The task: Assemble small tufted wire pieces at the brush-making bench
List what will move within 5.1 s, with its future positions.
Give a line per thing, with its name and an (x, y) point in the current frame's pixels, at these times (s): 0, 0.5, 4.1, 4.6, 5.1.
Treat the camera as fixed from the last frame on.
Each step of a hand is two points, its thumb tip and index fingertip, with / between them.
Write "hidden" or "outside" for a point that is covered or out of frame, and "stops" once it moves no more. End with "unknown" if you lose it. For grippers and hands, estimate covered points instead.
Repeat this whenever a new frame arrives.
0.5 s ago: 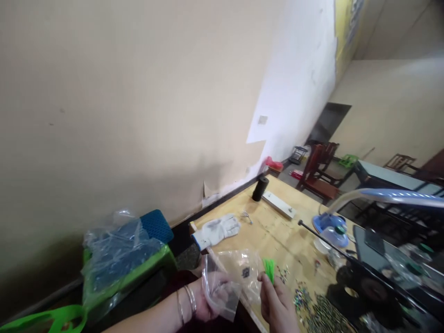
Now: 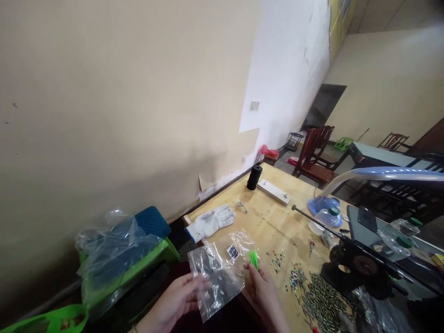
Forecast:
bundle of green bristles: (250, 259) (235, 261) (233, 322) (223, 311) (213, 304)
large clear zip bag with label: (222, 271) (227, 275) hidden hidden (255, 325)
left hand: (202, 269)/(208, 279) (226, 278)/(211, 290) (228, 281)/(235, 295) (220, 277)/(232, 292) (224, 290)/(221, 289)

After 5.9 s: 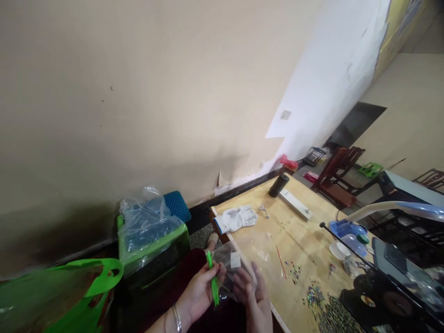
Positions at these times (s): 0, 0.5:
bundle of green bristles: (213, 279) (218, 291)
left hand: (218, 267)/(215, 263) (220, 276)/(212, 274)
right hand: (252, 283)/(250, 260) (276, 259)/(271, 260)

